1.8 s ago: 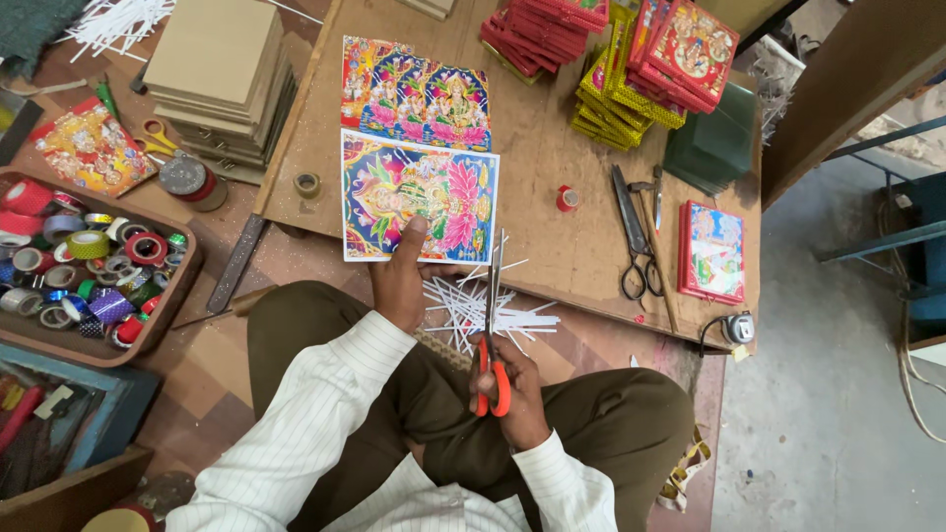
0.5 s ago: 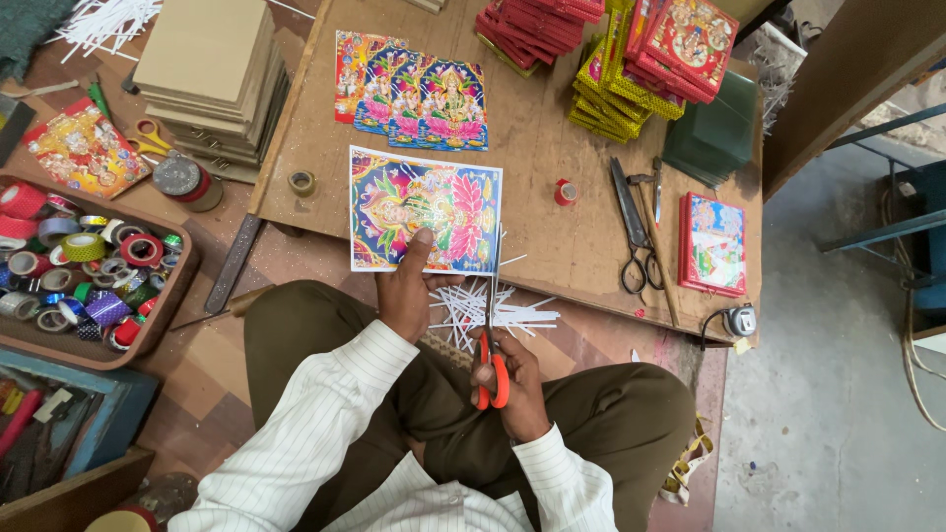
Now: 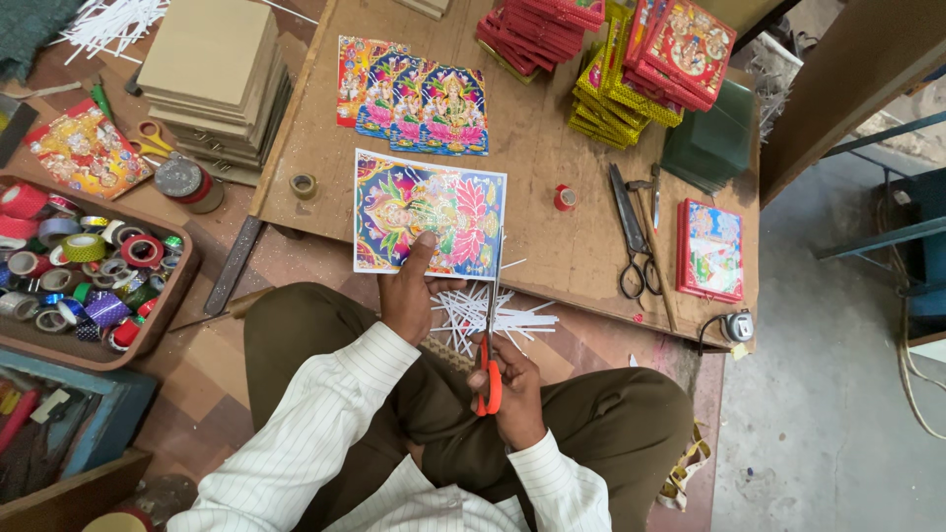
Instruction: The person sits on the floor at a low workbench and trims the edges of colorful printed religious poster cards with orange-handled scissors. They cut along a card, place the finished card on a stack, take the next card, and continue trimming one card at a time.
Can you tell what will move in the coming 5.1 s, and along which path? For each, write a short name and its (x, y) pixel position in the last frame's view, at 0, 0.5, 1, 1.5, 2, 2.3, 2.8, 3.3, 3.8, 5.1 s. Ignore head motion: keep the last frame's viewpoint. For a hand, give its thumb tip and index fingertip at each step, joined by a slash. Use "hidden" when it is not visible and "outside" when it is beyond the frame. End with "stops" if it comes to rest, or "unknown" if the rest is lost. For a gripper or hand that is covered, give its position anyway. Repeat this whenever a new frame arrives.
colorful deity poster card: (429, 216) (443, 226) (443, 232) (451, 244) (453, 246) (454, 256) (453, 248) (436, 213) (444, 221) (443, 228)
orange-handled scissors: (489, 328) (495, 322) (495, 319) (498, 323) (497, 327) (559, 288) (556, 285) (498, 349) (497, 345) (496, 341)
left hand: (428, 236)/(432, 228) (435, 247)/(439, 235) (437, 254)/(444, 246) (442, 262)/(450, 254) (445, 266)/(451, 257) (442, 275)/(451, 268) (436, 259)/(450, 253) (422, 231)/(431, 227) (428, 236)/(437, 238) (431, 241)/(438, 238)
right hand: (471, 374)/(475, 339) (484, 363)/(478, 332) (478, 356)/(480, 327) (485, 349)/(483, 322) (482, 346)/(484, 321) (526, 316)/(532, 296) (510, 306)/(531, 285) (483, 402)/(483, 358) (478, 394)/(479, 357) (473, 391)/(479, 355)

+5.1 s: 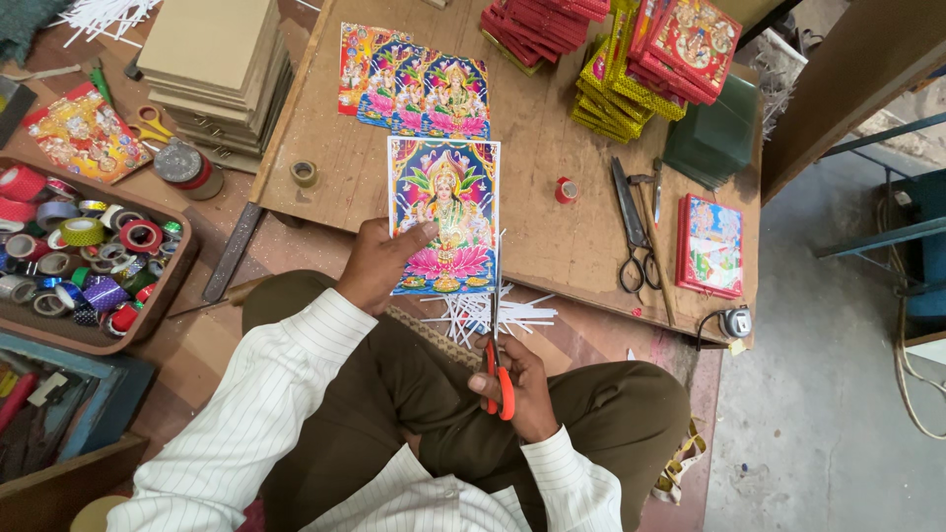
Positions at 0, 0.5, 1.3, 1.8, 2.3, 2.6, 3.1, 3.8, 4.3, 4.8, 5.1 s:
colorful deity poster card: (443, 216) (446, 216) (459, 237) (461, 237) (470, 251) (472, 252) (475, 259) (473, 260) (458, 296) (484, 212) (469, 216)
orange-handled scissors: (495, 331) (497, 334) (500, 326) (502, 326) (505, 328) (506, 328) (510, 324) (516, 303) (568, 255) (587, 263) (564, 271)
left hand: (431, 229)/(439, 227) (431, 230)/(441, 227) (445, 248)/(454, 248) (448, 248)/(455, 250) (454, 259)/(461, 260) (454, 259)/(462, 259) (458, 268)/(467, 266) (457, 268)/(466, 266) (442, 290)/(448, 287) (465, 262)/(485, 253) (460, 240)/(475, 247)
right hand: (471, 380)/(477, 345) (468, 376)/(478, 350) (472, 364)/(482, 340) (470, 363)/(482, 341) (477, 343)/(484, 317) (473, 343)/(483, 320) (484, 337)/(490, 312) (483, 332)/(495, 306) (529, 297)/(544, 268) (536, 265)/(561, 255) (511, 280)/(537, 268)

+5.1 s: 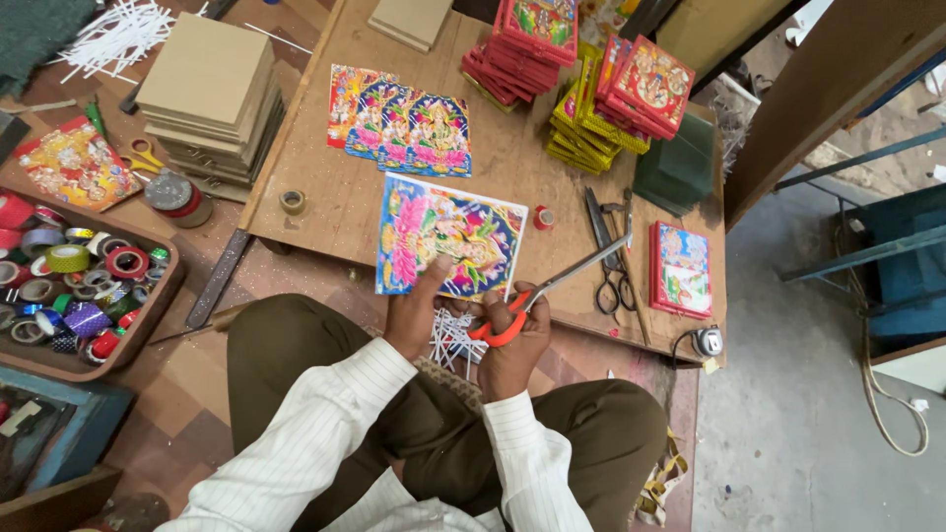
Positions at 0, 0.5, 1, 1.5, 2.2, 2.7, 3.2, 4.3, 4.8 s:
colorful deity poster card: (451, 239) (418, 217) (421, 224) (422, 226) (422, 226) (432, 237) (429, 241) (437, 258) (433, 276)
orange-handled scissors: (541, 290) (475, 343) (475, 338) (478, 338) (475, 335) (479, 329) (480, 324) (484, 326) (542, 283)
left hand: (442, 261)/(456, 268) (414, 237)/(431, 234) (418, 243)/(434, 239) (420, 246)/(437, 243) (422, 248)/(438, 247) (425, 258)/(441, 259) (425, 263)/(441, 266) (431, 277)/(443, 275) (420, 279)/(432, 271)
right hand: (491, 299)/(515, 287) (446, 389)/(457, 360) (446, 380)/(458, 355) (444, 378)/(460, 353) (444, 376)/(457, 352) (450, 364)/(461, 343) (448, 357)/(463, 337) (452, 345)/(466, 329) (502, 309)/(517, 286)

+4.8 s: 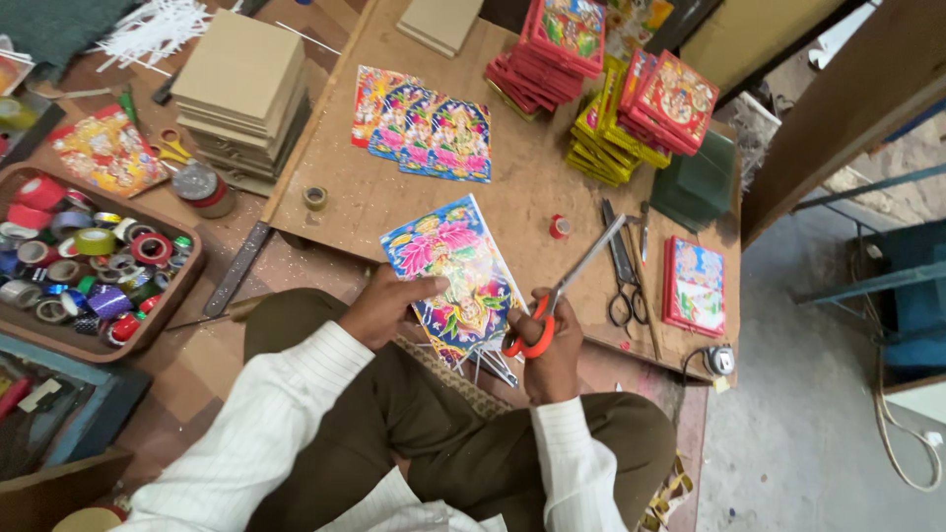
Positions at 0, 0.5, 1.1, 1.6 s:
colorful deity poster card: (451, 278) (456, 268) (444, 233) (449, 239)
orange-handled scissors: (559, 291) (550, 309) (485, 363) (486, 359)
left hand: (439, 280)/(450, 273) (446, 273)/(456, 272) (432, 241)/(439, 242) (437, 249)/(445, 248)
right hand: (517, 314)/(533, 292) (496, 320)/(522, 308) (462, 415)/(466, 380) (462, 406)/(468, 371)

